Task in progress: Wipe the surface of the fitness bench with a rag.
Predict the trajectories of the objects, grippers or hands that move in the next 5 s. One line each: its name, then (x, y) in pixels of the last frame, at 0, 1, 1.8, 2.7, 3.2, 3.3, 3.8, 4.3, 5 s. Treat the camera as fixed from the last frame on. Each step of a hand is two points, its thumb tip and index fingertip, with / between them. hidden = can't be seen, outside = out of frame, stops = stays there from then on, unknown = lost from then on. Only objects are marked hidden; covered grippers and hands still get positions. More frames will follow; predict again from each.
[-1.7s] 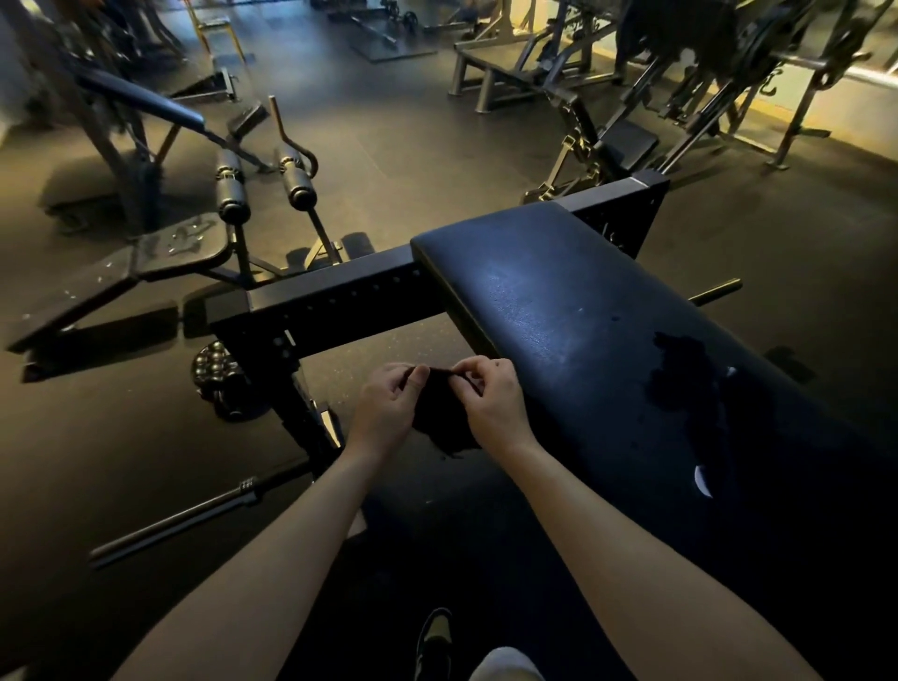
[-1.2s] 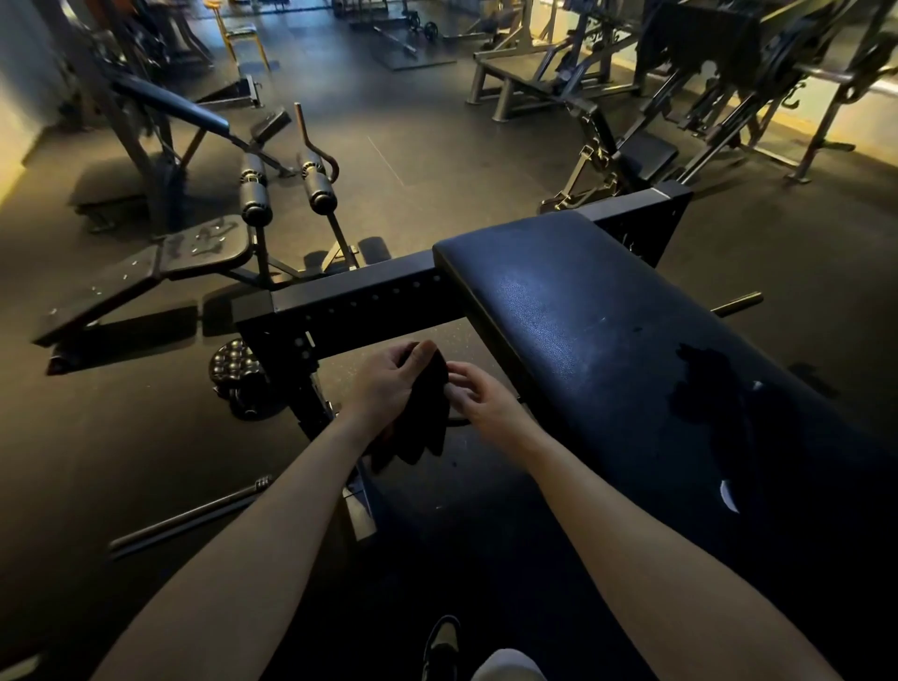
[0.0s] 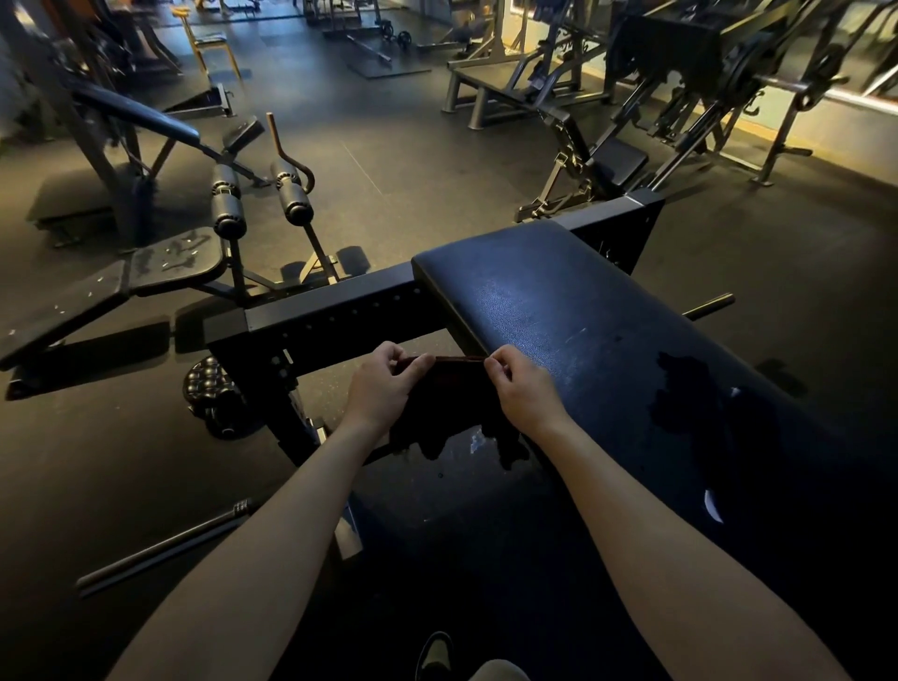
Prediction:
dark red-brown rag: (450, 402) (465, 406) (456, 388) (486, 376) (552, 376) (557, 370) (613, 365) (578, 364) (543, 370)
left hand: (430, 354)/(414, 364) (470, 355)/(462, 345) (453, 349)/(445, 355) (476, 350)/(473, 339) (535, 348)/(551, 360) (523, 351)/(537, 365) (528, 390)/(526, 363) (522, 393)/(527, 366) (522, 388)/(531, 372)
right hand: (491, 357)/(489, 369) (478, 358)/(469, 334) (474, 364)/(485, 338) (506, 350)/(499, 337) (541, 376)/(539, 359) (523, 390)/(526, 366) (620, 367)/(615, 364) (583, 377)/(578, 365) (548, 388)/(545, 379)

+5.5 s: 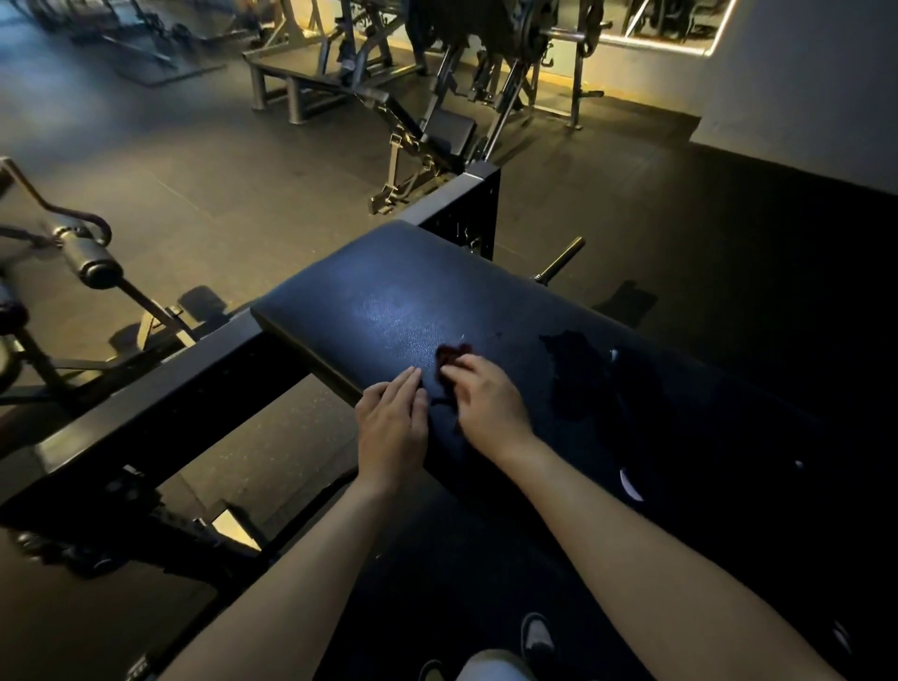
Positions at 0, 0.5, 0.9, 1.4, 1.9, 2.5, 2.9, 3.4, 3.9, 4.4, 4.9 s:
dark red-brown rag: (450, 362) (460, 315) (455, 329) (447, 352) (497, 337) (510, 311) (497, 293) (471, 273) (518, 288) (534, 305) (530, 326)
left hand: (418, 390)/(415, 371) (419, 357)/(413, 341) (421, 358)/(417, 345) (443, 370)/(434, 349) (492, 345)/(484, 330) (501, 324)/(494, 310) (499, 304)/(491, 291) (491, 289)/(491, 279) (518, 299)/(514, 293) (537, 329)/(529, 319) (534, 346)/(525, 331)
right hand: (458, 385)/(445, 371) (461, 338)/(453, 332) (477, 327)/(467, 320) (471, 377)/(453, 367) (512, 354)/(498, 344) (531, 336)/(517, 317) (509, 320)/(493, 304) (494, 290)/(482, 277) (537, 308)/(527, 302) (556, 319)/(546, 303) (560, 329)/(548, 314)

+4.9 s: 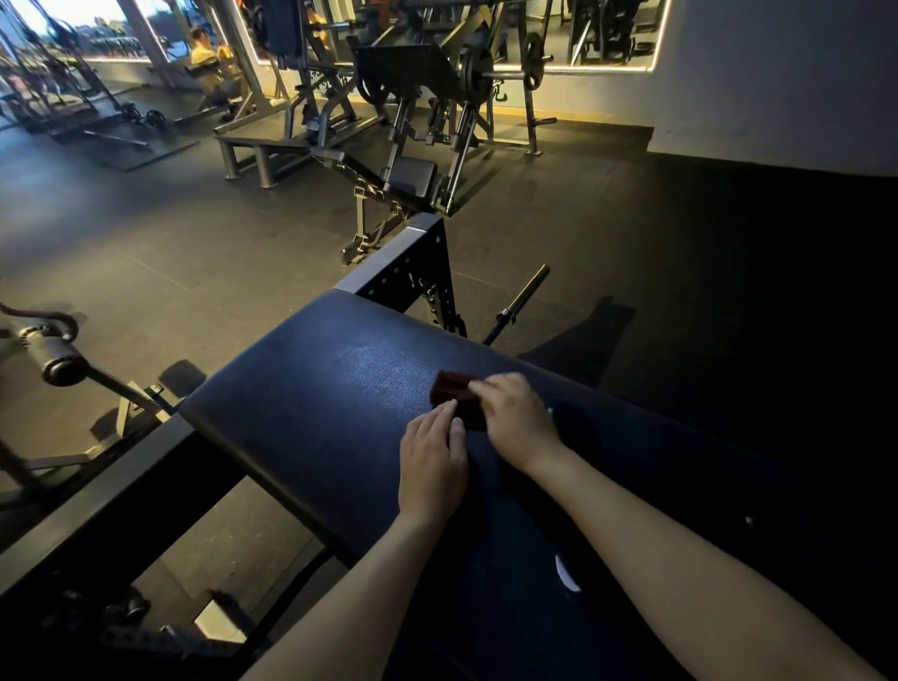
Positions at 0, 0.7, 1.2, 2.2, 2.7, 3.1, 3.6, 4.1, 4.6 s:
dark red-brown rag: (456, 396) (500, 364) (524, 389) (533, 408) (519, 446) (514, 446) (488, 473) (468, 470) (373, 562)
left hand: (456, 421)/(452, 401) (463, 420)/(460, 399) (481, 435)/(479, 413) (506, 451)/(494, 425) (505, 450)/(491, 430) (499, 450)/(488, 434) (457, 536)/(445, 509) (440, 559)/(418, 527) (384, 592)/(363, 548)
right hand: (485, 396)/(475, 379) (514, 377)/(509, 355) (548, 392)/(540, 371) (563, 395)/(547, 373) (536, 433)/(519, 432) (525, 463)/(514, 454) (508, 475)/(488, 461) (491, 486)/(474, 457) (393, 574)/(372, 551)

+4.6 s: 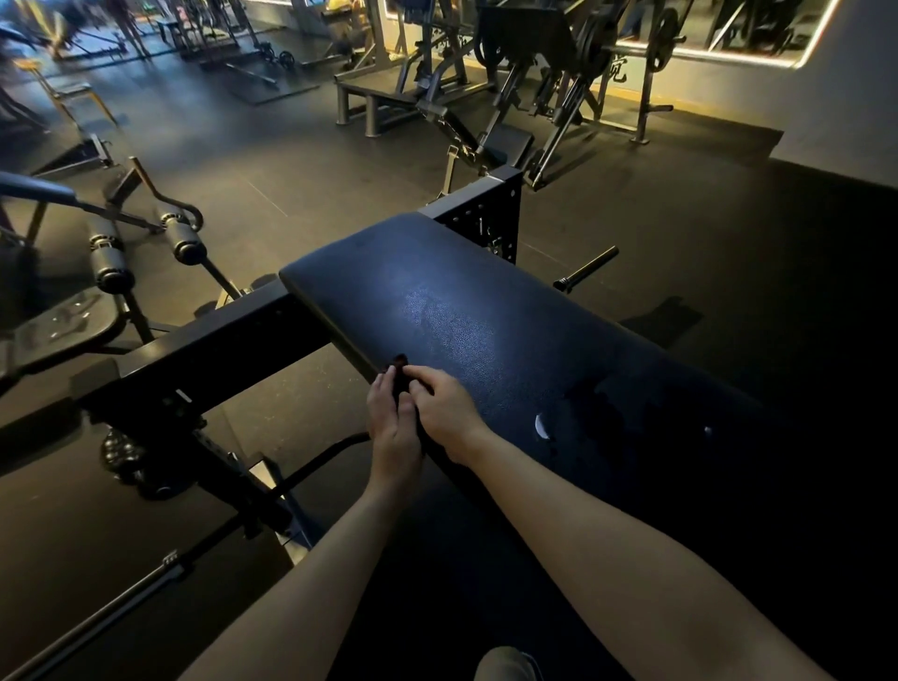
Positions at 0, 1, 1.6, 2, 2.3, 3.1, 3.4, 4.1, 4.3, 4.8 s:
dark red-brown rag: (401, 376) (402, 399) (407, 394) (415, 395) (403, 385) (446, 443) (444, 399) (443, 415) (441, 400) (460, 400)
left hand: (405, 390)/(396, 368) (400, 422)/(407, 398) (396, 403)/(400, 385) (404, 406)/(407, 392) (392, 389)/(392, 373) (446, 445)/(456, 423) (437, 399)/(442, 378) (431, 428)/(436, 405) (427, 403)/(434, 379) (454, 415)/(474, 388)
right hand: (414, 386)/(402, 372) (419, 396)/(418, 388) (420, 394)/(421, 392) (432, 403)/(430, 397) (449, 424)/(447, 415) (466, 434)/(464, 424) (457, 432)/(460, 417) (461, 422)/(460, 414) (467, 403)/(463, 396) (475, 395)/(466, 397)

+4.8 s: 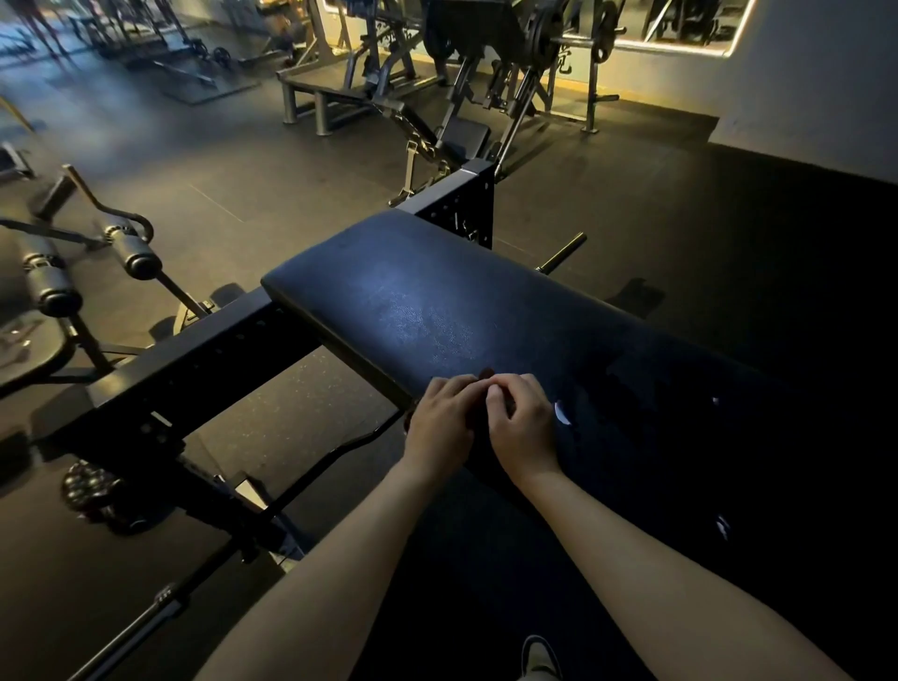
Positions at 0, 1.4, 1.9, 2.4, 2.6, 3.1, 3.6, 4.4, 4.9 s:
dark red-brown rag: (477, 395) (467, 412) (484, 423) (551, 476) (504, 443) (580, 459) (623, 358) (558, 395) (572, 369)
left hand: (473, 411)/(490, 381) (470, 433)/(471, 409) (484, 437)/(483, 413) (535, 489)/(535, 460) (501, 460)/(493, 433) (570, 481)/(560, 448) (565, 438)/(558, 417) (537, 437)/(520, 411) (536, 436)/(521, 413)
right hand: (497, 388)/(487, 391) (514, 463)/(505, 442) (554, 476)/(542, 450) (587, 496)/(572, 475) (577, 495)/(561, 471) (594, 485)/(574, 455) (628, 377)/(616, 355) (569, 409)/(554, 397) (578, 389)/(562, 366)

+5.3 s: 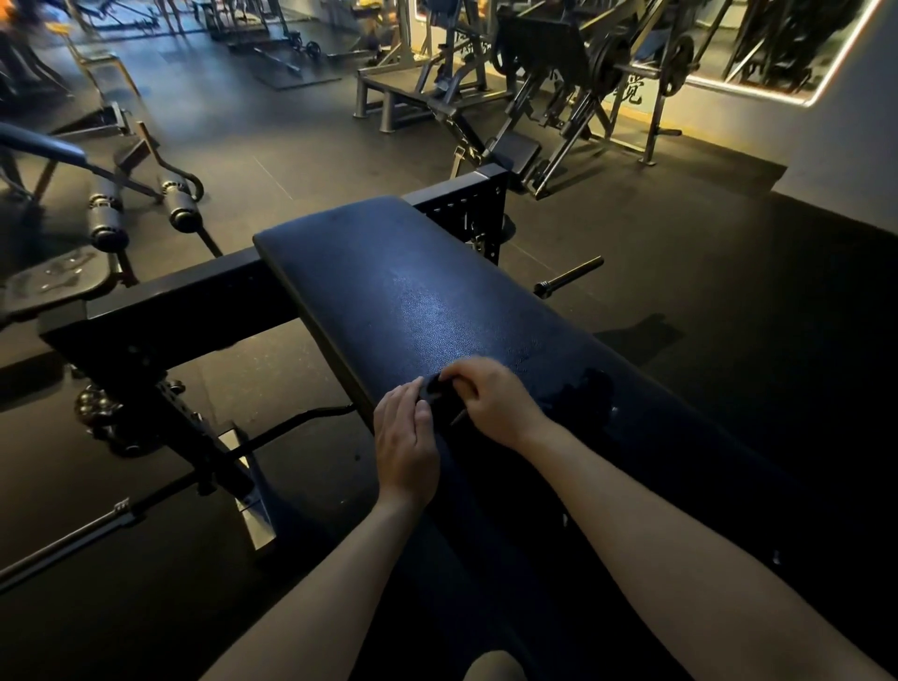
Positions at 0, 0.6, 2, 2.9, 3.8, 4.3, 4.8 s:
dark red-brown rag: (442, 395) (439, 389) (490, 346) (387, 385) (359, 385) (385, 381) (398, 382)
left hand: (417, 404)/(419, 383) (418, 402)/(419, 382) (416, 404)/(416, 382) (386, 404)/(383, 386) (359, 409)/(349, 375) (378, 402)/(385, 388) (395, 405)/(401, 393)
right hand: (460, 382)/(443, 378) (455, 397)/(439, 385) (478, 369)/(477, 354) (398, 406)/(384, 392) (399, 402)/(401, 386) (405, 390)/(403, 378) (410, 387)/(407, 378)

